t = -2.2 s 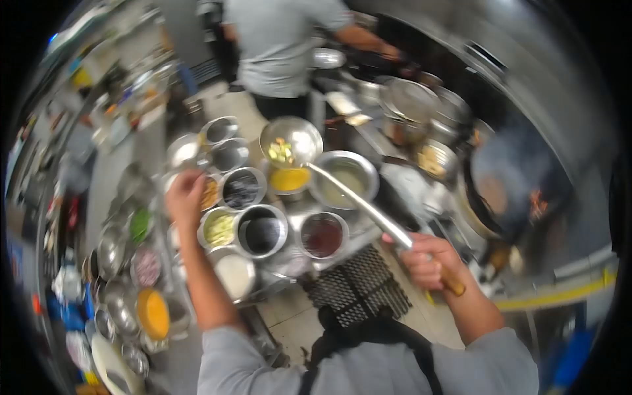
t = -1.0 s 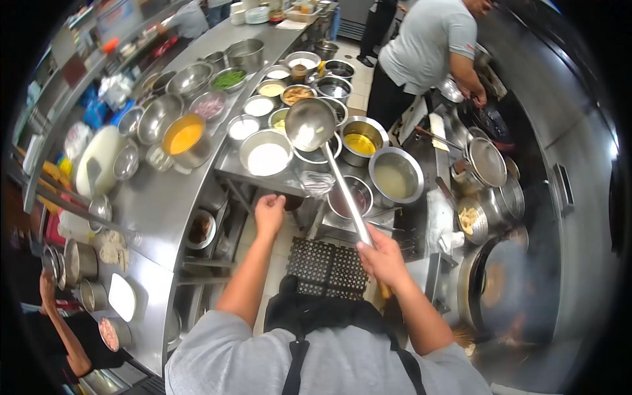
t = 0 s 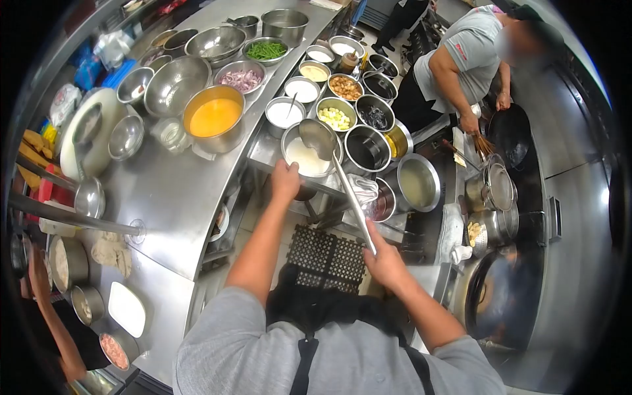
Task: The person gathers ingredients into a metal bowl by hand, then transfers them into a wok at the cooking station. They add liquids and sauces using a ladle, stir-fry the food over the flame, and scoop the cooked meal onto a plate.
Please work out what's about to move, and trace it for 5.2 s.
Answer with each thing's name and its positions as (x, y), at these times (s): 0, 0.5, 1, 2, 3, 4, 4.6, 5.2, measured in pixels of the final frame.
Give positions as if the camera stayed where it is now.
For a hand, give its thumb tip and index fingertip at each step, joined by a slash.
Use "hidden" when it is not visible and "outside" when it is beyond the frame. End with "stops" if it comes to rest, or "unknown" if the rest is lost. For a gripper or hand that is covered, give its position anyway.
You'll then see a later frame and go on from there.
long-handled steel ladle: (346, 184) (350, 181) (353, 195) (364, 194) (506, 306) (497, 305) (493, 308) (487, 315)
left hand: (295, 162)/(293, 169) (294, 161)/(291, 169) (301, 156)/(295, 161) (291, 162)/(288, 146) (470, 267)/(479, 258) (452, 297)/(448, 301) (404, 310)/(404, 309) (474, 248)/(475, 243)
right hand: (367, 253)/(372, 220) (375, 250)/(379, 214) (376, 262)/(380, 225) (386, 262)/(382, 231) (495, 343)/(495, 328) (487, 315)/(489, 316) (485, 319)/(486, 319) (477, 321)/(481, 321)

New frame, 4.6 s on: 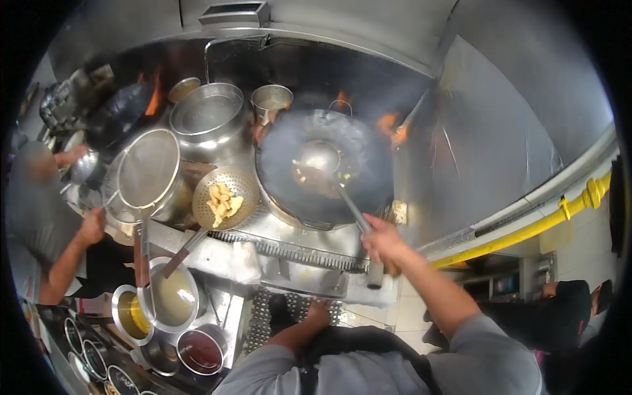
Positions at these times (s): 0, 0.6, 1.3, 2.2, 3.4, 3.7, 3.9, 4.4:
long-handled steel ladle: (349, 202) (358, 209) (362, 175) (372, 200) (356, 202) (384, 201) (392, 217) (388, 226)
perforated steel skimmer with wooden handle: (225, 199) (225, 199) (225, 198) (291, 143) (226, 197) stops
folded white cloth: (245, 262) (245, 262) (245, 262) (245, 262) (245, 262) (252, 262) (247, 262) (316, 226)
batch of fried chicken pieces: (223, 203) (223, 203) (224, 204) (316, 155) (318, 181) stops
left hand: (327, 316)/(327, 309) (229, 282)/(222, 270) (218, 260)/(221, 265) (287, 215)/(286, 220) (232, 257)/(214, 246) (255, 267)/(240, 260) (254, 256)/(260, 253) (316, 210)/(326, 216)
right hand: (364, 238)/(365, 215) (364, 240)/(366, 217) (377, 214)/(376, 189) (379, 241)/(380, 217) (388, 252)/(383, 221) (408, 262)/(409, 231) (410, 275)/(414, 247) (413, 292)/(419, 263)

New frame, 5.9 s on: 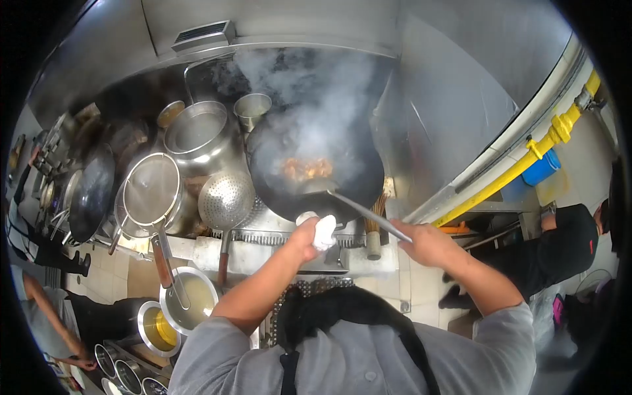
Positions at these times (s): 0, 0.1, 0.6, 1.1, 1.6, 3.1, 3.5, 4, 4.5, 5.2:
long-handled steel ladle: (357, 207) (354, 204) (356, 212) (355, 188) (362, 165) (344, 175) (354, 206) (372, 182) (341, 225) (446, 361)
large black wok: (315, 170) (316, 168) (315, 167) (318, 181) (312, 160) (317, 176) (315, 176) (318, 174) (324, 184) (371, 288)
folded white cloth: (323, 231) (324, 229) (317, 227) (322, 247) (311, 215) (318, 255) (315, 230) (312, 231) (307, 246) (321, 378)
batch of fried chicken pieces: (307, 169) (306, 171) (306, 168) (308, 141) (306, 157) (309, 134) (300, 170) (301, 162) (305, 187) (413, 300)
left hand: (320, 217)/(328, 218) (321, 218)/(328, 219) (315, 215)/(322, 216) (317, 236)/(324, 235) (309, 199)/(319, 204) (317, 241)/(322, 239) (313, 217)/(321, 219) (311, 223)/(316, 226) (309, 235)/(313, 237) (337, 371)/(337, 372)
right hand: (404, 241)/(393, 216) (398, 237)/(387, 213) (406, 247)/(397, 221) (398, 232)/(392, 206) (374, 203)/(378, 187) (381, 218)/(377, 193) (405, 244)/(394, 218) (393, 203)/(392, 203) (366, 243)/(368, 253) (452, 381)/(445, 382)

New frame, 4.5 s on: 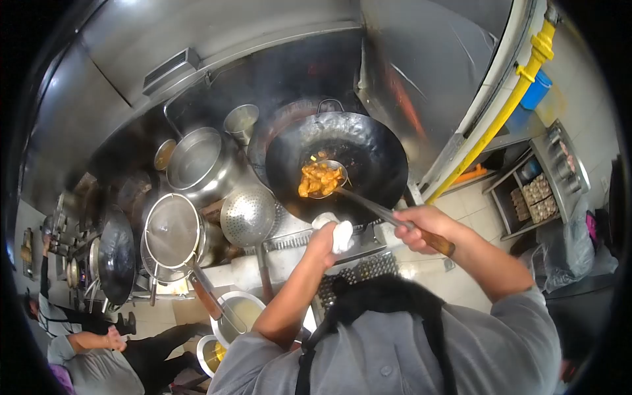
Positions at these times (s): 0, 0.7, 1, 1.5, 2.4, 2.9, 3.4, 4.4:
long-handled steel ladle: (367, 203) (504, 307) (516, 332) (516, 371) outside outside outside (499, 357)
large black wok: (336, 170) (450, 275) (496, 302) (510, 326) (497, 332) (493, 337) (490, 337) (504, 331)
folded white cloth: (340, 234) (397, 360) (455, 341) (480, 329) (472, 327) (467, 332) (459, 333) (472, 330)
batch of fried chicken pieces: (320, 179) (440, 246) (494, 287) (518, 332) outside stops
left hand: (339, 223)/(343, 224) (404, 347)/(404, 347) (458, 331)/(459, 335) (485, 325)/(485, 328) (479, 324)/(476, 328) (475, 329)/(473, 332) (468, 328)/(466, 332) (478, 330)/(477, 332)
right hand: (396, 213)/(401, 222) (514, 325)/(507, 327) (510, 351)/(504, 349) outside/(500, 389) outside outside outside (477, 380)/(483, 375)

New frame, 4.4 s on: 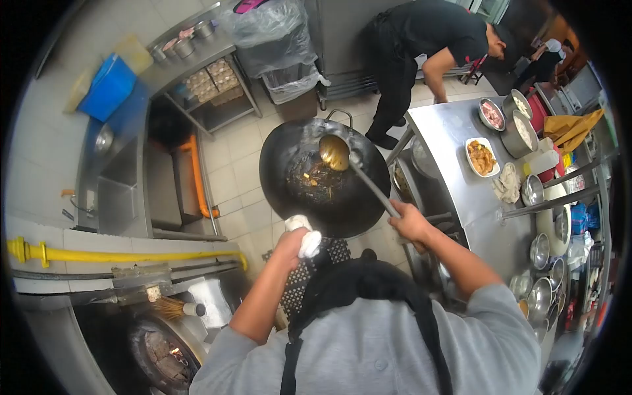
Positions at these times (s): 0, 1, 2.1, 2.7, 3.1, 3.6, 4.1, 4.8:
long-handled steel ladle: (365, 180) (345, 205) (364, 201) (362, 201) (516, 179) (509, 191) (501, 196) (490, 201)
large black wok: (325, 178) (328, 182) (321, 190) (330, 186) (342, 199) (319, 208) (305, 212) (287, 222)
folded white cloth: (308, 240) (319, 229) (310, 238) (319, 229) (325, 237) (306, 243) (295, 243) (273, 259)
left hand: (309, 229)/(313, 229) (318, 221)/(321, 221) (310, 226)/(314, 226) (316, 219)/(320, 221) (326, 225)/(329, 227) (305, 232)/(309, 235) (295, 233)/(298, 235) (279, 253)/(281, 255)
right hand: (390, 220)/(389, 200) (381, 235)/(372, 227) (408, 223)/(398, 224) (416, 235)/(402, 233) (513, 261)/(515, 235) (497, 250)/(510, 232) (490, 254)/(503, 237) (476, 240)/(476, 230)

